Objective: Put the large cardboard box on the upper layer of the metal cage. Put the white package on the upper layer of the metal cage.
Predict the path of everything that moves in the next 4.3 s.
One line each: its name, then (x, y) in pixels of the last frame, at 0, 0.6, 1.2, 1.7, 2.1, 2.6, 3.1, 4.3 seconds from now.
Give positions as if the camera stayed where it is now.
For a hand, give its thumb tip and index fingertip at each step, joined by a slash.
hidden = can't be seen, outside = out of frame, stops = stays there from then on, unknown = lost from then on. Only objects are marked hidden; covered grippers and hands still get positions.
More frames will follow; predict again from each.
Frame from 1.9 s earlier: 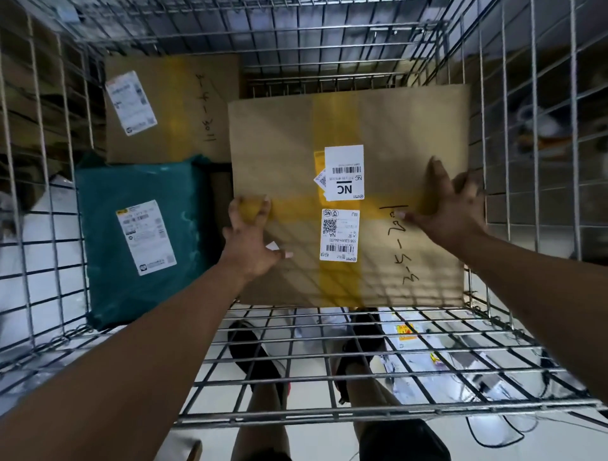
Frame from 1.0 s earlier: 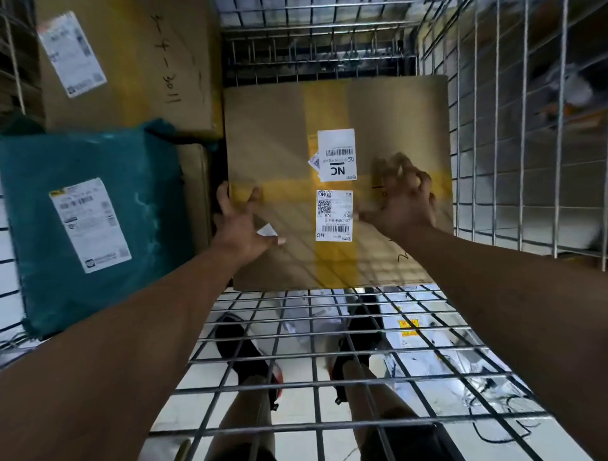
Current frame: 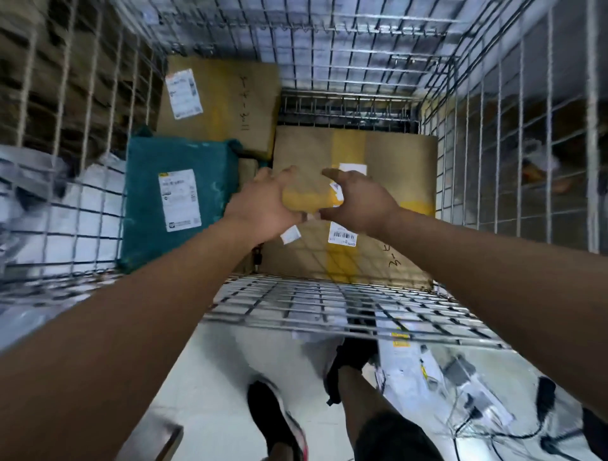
flat white package with shipping label: (314, 315) (314, 315) (314, 315) (313, 305) (305, 338) (283, 369) outside (392, 186)
left hand: (313, 216)/(296, 166) (245, 424)/(231, 345) (299, 348)/(281, 313) (315, 323)/(295, 292) (303, 361)/(285, 328) (283, 408)/(253, 364) outside (407, 262)/(385, 156)
right hand: (317, 214)/(324, 168) (263, 404)/(262, 354) (311, 357)/(328, 313) (312, 331)/(326, 297) (306, 360)/(316, 329) (287, 408)/(297, 368) outside (420, 255)/(499, 155)

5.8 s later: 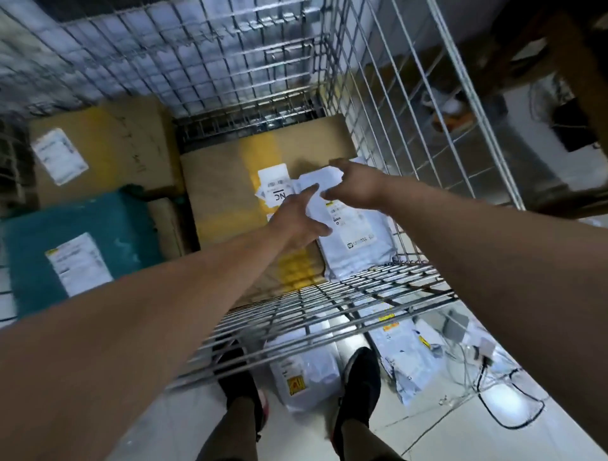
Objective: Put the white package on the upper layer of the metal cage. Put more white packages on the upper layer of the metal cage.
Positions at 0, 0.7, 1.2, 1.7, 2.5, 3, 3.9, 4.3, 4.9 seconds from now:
flat white package with yellow fragile sticker: (304, 366) (304, 366) (304, 366) (302, 365) outside hidden (173, 157) (250, 234) (273, 243)
left hand: (336, 234)/(313, 186) (204, 451)/(173, 367) (284, 409)/(246, 369) (302, 378)/(275, 353) outside unknown
right hand: (318, 195)/(329, 161) (193, 435)/(180, 357) (291, 391)/(295, 341) (308, 375)/(308, 334) outside unknown

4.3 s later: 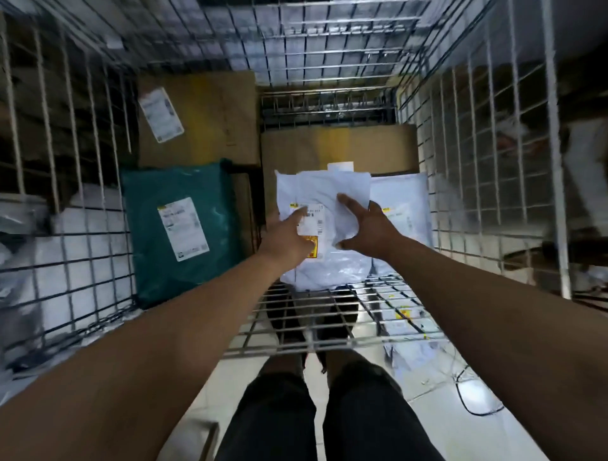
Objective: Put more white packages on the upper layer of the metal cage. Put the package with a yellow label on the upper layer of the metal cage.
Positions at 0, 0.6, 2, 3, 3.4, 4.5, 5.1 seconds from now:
boxy white package with yellow fragile sticker: (401, 316) (401, 316) (401, 316) (398, 300) (399, 303) (581, 451) (391, 170)
left hand: (309, 242)/(300, 206) (315, 250)/(309, 214) outside (381, 321)/(405, 299) (370, 318)/(396, 295) outside (318, 225)/(354, 131)
right hand: (334, 249)/(342, 196) (340, 240)/(349, 206) outside (387, 328)/(422, 308) (385, 329)/(421, 311) outside (371, 233)/(429, 133)

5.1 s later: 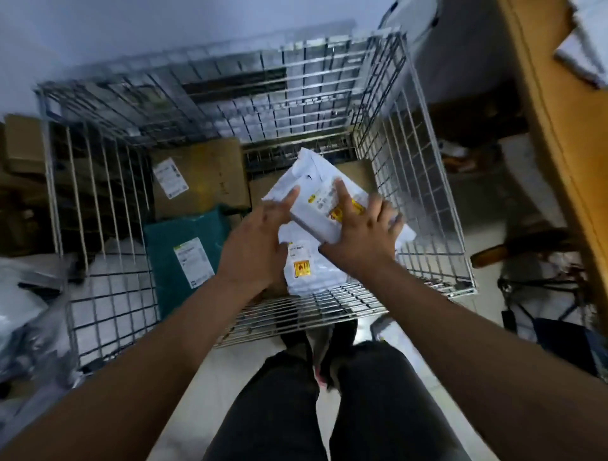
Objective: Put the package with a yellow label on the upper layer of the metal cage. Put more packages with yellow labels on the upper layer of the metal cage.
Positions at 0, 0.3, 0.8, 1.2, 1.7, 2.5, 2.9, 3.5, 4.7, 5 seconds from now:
boxy white package with yellow fragile sticker: (334, 202) (331, 193) (335, 196) (341, 189) (335, 188) (343, 186) stops
small crumpled white package: (406, 345) (406, 345) (406, 345) (406, 345) (406, 345) (406, 345) (406, 345) (406, 345) (448, 402) (507, 417)
left hand: (285, 242)/(294, 185) (294, 222)/(299, 181) (312, 217)/(317, 187) (319, 224)/(323, 195) (327, 219)/(333, 188) (502, 420)/(527, 400) (420, 399)/(436, 377) (379, 341)/(395, 323) (438, 380)/(463, 358) (475, 401)/(521, 364)
right hand: (321, 243)/(343, 178) (339, 213)/(326, 165) (348, 216)/(328, 178) (354, 208)/(334, 171) (335, 208)/(343, 167) (502, 431)/(516, 403) (459, 456)/(470, 437) (398, 374)/(424, 349) (446, 417)/(482, 377) (499, 442)/(552, 380)

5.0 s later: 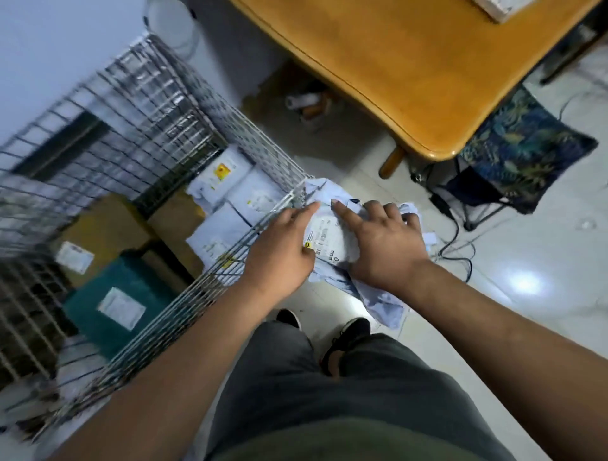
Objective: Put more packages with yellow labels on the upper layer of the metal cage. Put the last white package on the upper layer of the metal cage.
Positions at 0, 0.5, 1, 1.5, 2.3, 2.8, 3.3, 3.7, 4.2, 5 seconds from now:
small crumpled white package: (351, 247) (222, 221) (166, 208) (174, 221) stops
left hand: (301, 247)/(311, 198) (148, 253)/(135, 228) (125, 257)/(116, 238) (153, 258)/(148, 246) (151, 236)/(144, 223) (166, 185)/(166, 167) (285, 191)/(292, 167) (333, 255)/(329, 234) (313, 258)/(310, 241) (306, 265)/(305, 252)
right hand: (332, 264)/(334, 193) (210, 240)/(180, 169) (168, 217)/(127, 184) (175, 228)/(145, 209) (169, 230)/(145, 202) (175, 188)/(165, 151) (294, 195)/(289, 164) (356, 251)/(361, 230) (336, 260)/(335, 236) (314, 254)/(309, 228)

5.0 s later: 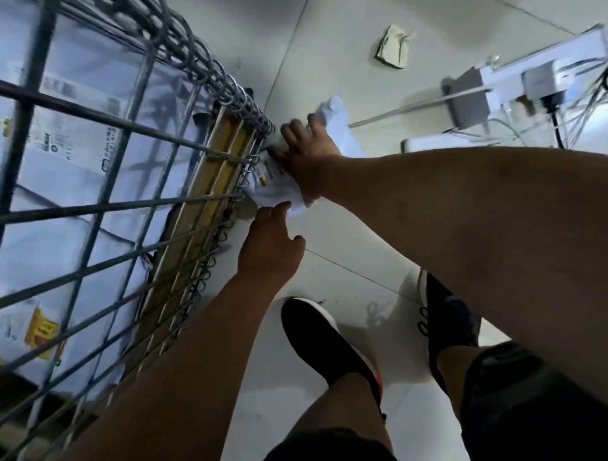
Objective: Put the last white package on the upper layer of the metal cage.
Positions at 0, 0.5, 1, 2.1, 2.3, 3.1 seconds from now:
crumpled white package with small yellow logo: (299, 162) (357, 226) hidden hidden hidden hidden
left hand: (298, 236)/(286, 202) (299, 264)/(289, 232) unknown
right hand: (311, 197)/(279, 143) (339, 259)/(320, 173) unknown

